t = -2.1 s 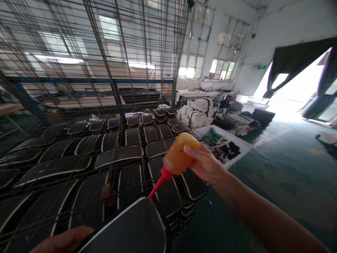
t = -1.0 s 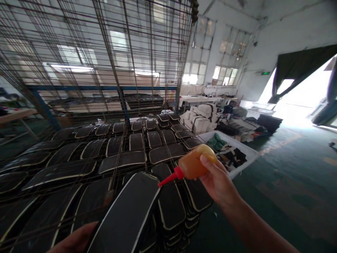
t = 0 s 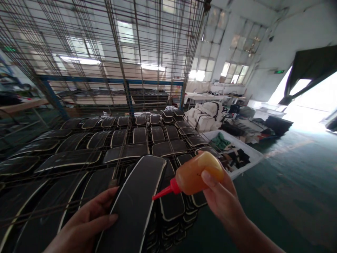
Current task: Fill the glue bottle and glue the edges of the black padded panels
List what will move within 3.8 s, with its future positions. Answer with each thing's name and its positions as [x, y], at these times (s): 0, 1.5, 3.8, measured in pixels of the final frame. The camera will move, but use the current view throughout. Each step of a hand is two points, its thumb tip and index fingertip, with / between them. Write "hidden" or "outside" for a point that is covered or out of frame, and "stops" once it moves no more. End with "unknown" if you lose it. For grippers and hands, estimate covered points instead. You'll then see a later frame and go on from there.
amber glue bottle with red nozzle: [197, 174] [200, 189] [186, 182]
black padded panel with pale edging: [133, 207] hidden [145, 168]
right hand: [203, 170]/[203, 153] [206, 195]/[216, 166] [198, 169]/[180, 168]

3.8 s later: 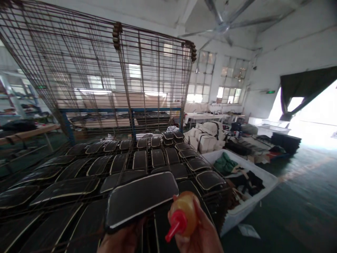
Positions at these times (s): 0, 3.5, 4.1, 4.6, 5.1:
amber glue bottle with red nozzle: [183, 216] [198, 195] [190, 219] outside [192, 184]
black padded panel with pale edging: [142, 199] [136, 230] [130, 238] [130, 224] [129, 233]
left hand: [139, 220]/[132, 208] [125, 239]/[126, 220] [125, 230]/[130, 214] [125, 220]/[130, 206] [127, 222]/[129, 209]
right hand: [194, 200]/[177, 199] [203, 189]/[203, 180] [193, 222]/[197, 188] outside/[190, 211] [195, 184]/[201, 167]

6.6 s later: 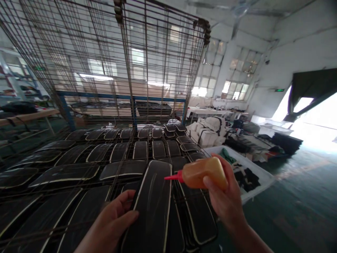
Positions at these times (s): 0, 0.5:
amber glue bottle with red nozzle: [202, 174] [210, 181]
black padded panel with pale edging: [149, 209] [170, 197]
left hand: [143, 209]/[141, 193] [164, 197]/[159, 186]
right hand: [205, 183]/[213, 160] [215, 172]/[201, 172]

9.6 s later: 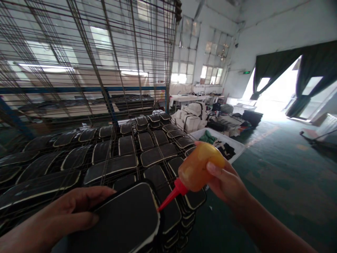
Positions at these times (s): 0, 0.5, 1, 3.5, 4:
amber glue bottle with red nozzle: [198, 169] [197, 159] [191, 162] [193, 181] [212, 151]
right hand: [207, 163]/[200, 143] [203, 153]/[202, 143] [197, 155]/[197, 152] [197, 188]/[205, 159] [220, 145]/[213, 140]

